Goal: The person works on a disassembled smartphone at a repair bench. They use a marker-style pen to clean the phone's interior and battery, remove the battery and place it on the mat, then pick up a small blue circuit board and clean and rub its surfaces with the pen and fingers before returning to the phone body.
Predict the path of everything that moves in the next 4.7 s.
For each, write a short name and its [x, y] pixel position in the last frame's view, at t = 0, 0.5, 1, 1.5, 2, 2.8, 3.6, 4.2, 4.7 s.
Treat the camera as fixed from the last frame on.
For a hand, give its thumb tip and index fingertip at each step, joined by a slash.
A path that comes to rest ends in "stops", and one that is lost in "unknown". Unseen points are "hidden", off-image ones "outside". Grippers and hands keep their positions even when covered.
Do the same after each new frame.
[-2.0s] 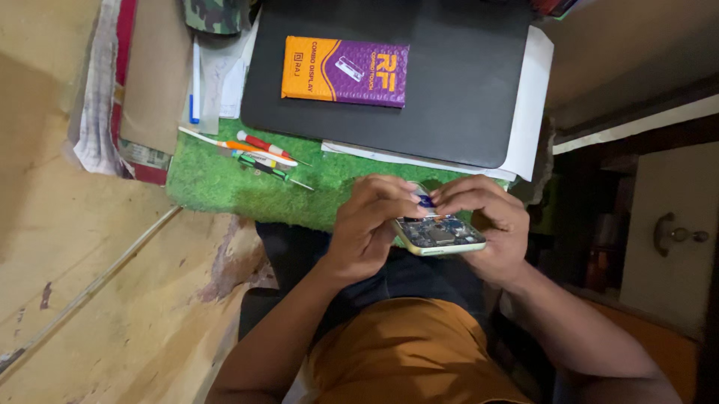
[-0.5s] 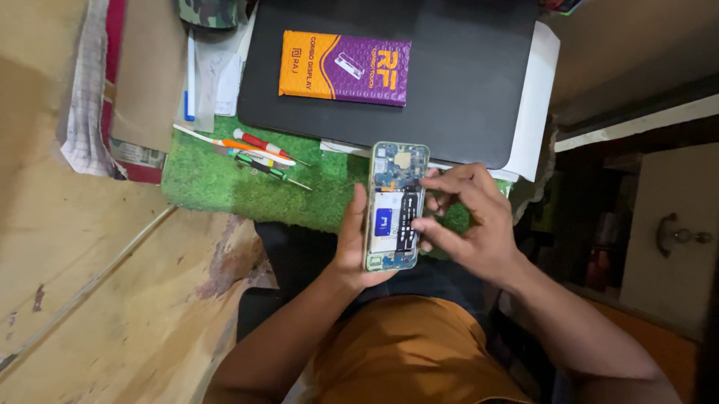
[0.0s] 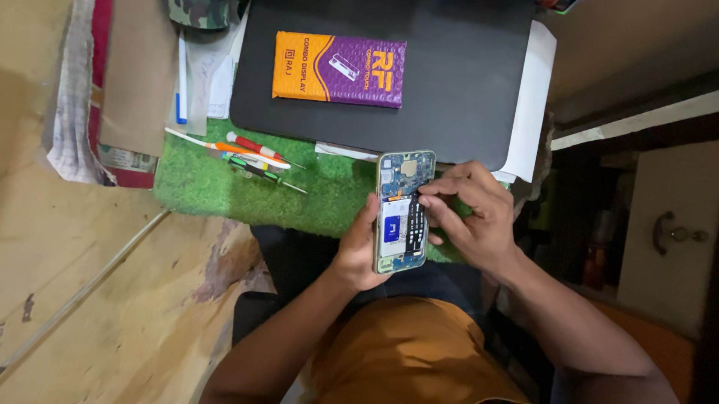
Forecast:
opened smartphone: [404, 211] [411, 216] [384, 181] [376, 180] [378, 182] [380, 180] [387, 178] [395, 177] [396, 180]
black flex ribbon cable: [415, 224] [421, 227] [402, 193] [393, 184] [395, 184] [406, 181] [406, 188] [411, 186] [407, 193]
left hand: [368, 193]/[421, 191] [386, 208]/[431, 208] [342, 167]/[406, 153] [335, 170]/[388, 149] [344, 181]/[397, 160] [339, 173]/[395, 149] [346, 175]/[401, 156] [359, 188]/[409, 150] [362, 197]/[411, 154]
right hand: [425, 198]/[426, 186] [428, 198]/[434, 190] [426, 199]/[422, 190] [417, 218]/[414, 209] [408, 221]/[414, 213] [420, 211]/[429, 205] [419, 216]/[424, 159] [404, 217]/[426, 181] [406, 215]/[420, 180]

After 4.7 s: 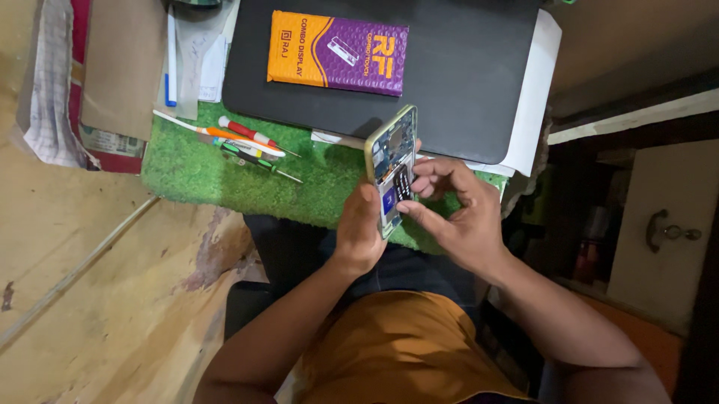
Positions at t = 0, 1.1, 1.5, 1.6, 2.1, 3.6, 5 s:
opened smartphone: [392, 172] [366, 157] [377, 166] [389, 175] [393, 188] [394, 188] [412, 198]
black flex ribbon cable: [403, 185] [439, 225] [475, 115] [472, 113] [462, 107] stops
white and yellow pen-like pry tool: [242, 148] [242, 148] [242, 148] [242, 148] [242, 148] [234, 142] [485, 197]
left hand: [358, 189]/[408, 146] [322, 167]/[377, 119] [336, 173]/[375, 130] [352, 183]/[386, 146] [377, 226]/[372, 175] [214, 156]/[215, 134] [398, 233]/[394, 155]
right hand: [402, 207]/[417, 172] [424, 223]/[428, 211] [477, 147]/[480, 128] [473, 139]/[482, 118] [425, 242]/[428, 161] [420, 232]/[435, 140] [462, 196]/[456, 186]

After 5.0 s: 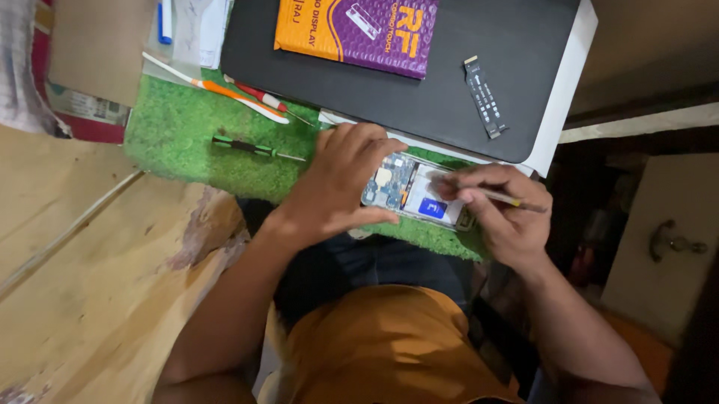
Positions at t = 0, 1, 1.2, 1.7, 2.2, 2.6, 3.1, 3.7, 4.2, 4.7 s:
opened smartphone: [416, 190] [429, 185] stops
white and yellow pen-like pry tool: [494, 195] [479, 229] [477, 229] [477, 228] [481, 227] [485, 227] [486, 229] [488, 228] [485, 230] [484, 232]
left hand: [398, 225]/[402, 142] [425, 184]/[425, 127] [426, 184]/[418, 138] [425, 186]/[415, 141] [428, 190]/[418, 147] [428, 194]/[419, 149] stops
right hand: [468, 191]/[463, 180] [446, 206]/[452, 202] [446, 207]/[451, 203] [446, 205]/[449, 207] [447, 210]/[454, 207] [453, 214]/[459, 210] [452, 217]/[461, 212] [456, 213]/[462, 209] [452, 217]/[458, 213] [452, 222]/[456, 218]

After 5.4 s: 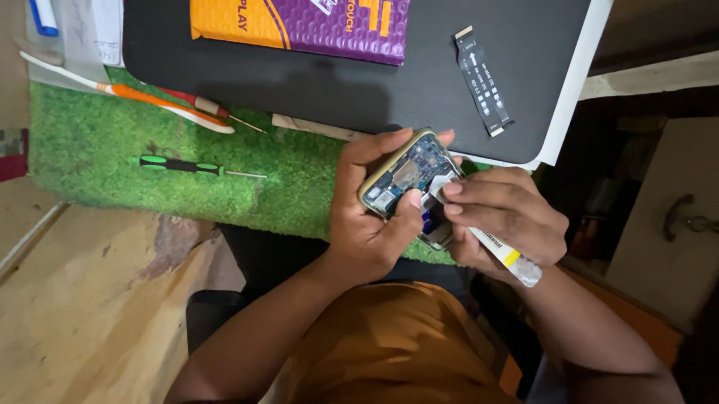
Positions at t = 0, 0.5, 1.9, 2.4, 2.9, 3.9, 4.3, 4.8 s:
white and yellow pen-like pry tool: [483, 232] [481, 235] [480, 237] [485, 234] [488, 231] [482, 235] [462, 243] [461, 244]
right hand: [447, 211]/[454, 208] [444, 211]/[450, 209] [440, 218]/[447, 215] [444, 211]/[455, 210] [450, 207]/[458, 206] [446, 213]/[453, 209] [427, 226]/[434, 212] [429, 225]/[432, 214]

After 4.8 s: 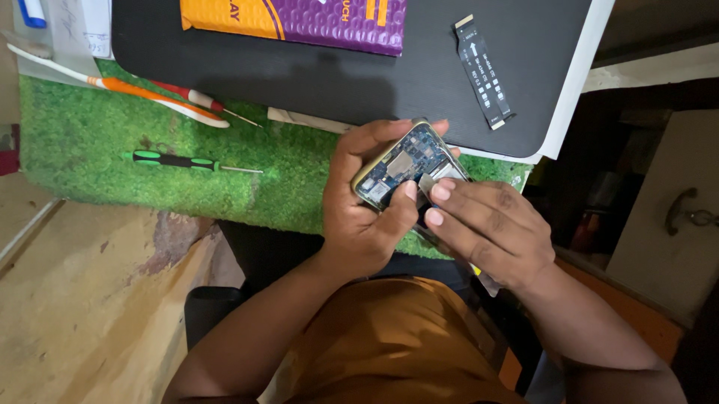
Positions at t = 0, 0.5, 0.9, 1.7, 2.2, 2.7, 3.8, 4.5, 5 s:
left hand: [411, 185]/[399, 135] [411, 185]/[400, 138] [411, 186]/[399, 137] [411, 187]/[399, 138] [409, 189]/[400, 140] [411, 187]/[400, 138] [414, 188]/[413, 138] stops
right hand: [429, 220]/[432, 209] [431, 220]/[433, 206] [434, 216]/[439, 199] [439, 219]/[432, 207] [433, 216]/[430, 206] [438, 215]/[435, 201] [443, 211]/[440, 201] [438, 213]/[431, 199] [438, 216]/[434, 199]

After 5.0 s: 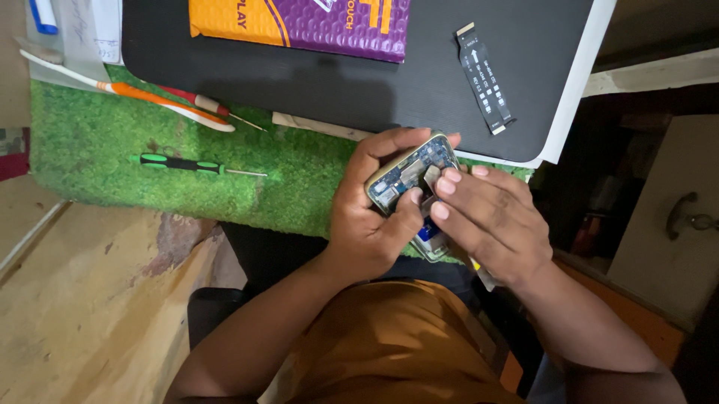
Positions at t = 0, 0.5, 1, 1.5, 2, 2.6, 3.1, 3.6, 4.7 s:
white and yellow pen-like pry tool: [461, 231] [457, 231] [460, 226] [486, 225] [475, 221] stops
left hand: [420, 192]/[417, 144] [420, 190]/[417, 144] [419, 191]/[415, 143] [412, 184]/[404, 124] [402, 179]/[396, 101] stops
right hand: [439, 219]/[435, 202] [440, 220]/[432, 202] [442, 214]/[438, 197] [461, 206]/[465, 202] [443, 214]/[448, 201] [439, 215]/[444, 204] [442, 208]/[446, 199] stops

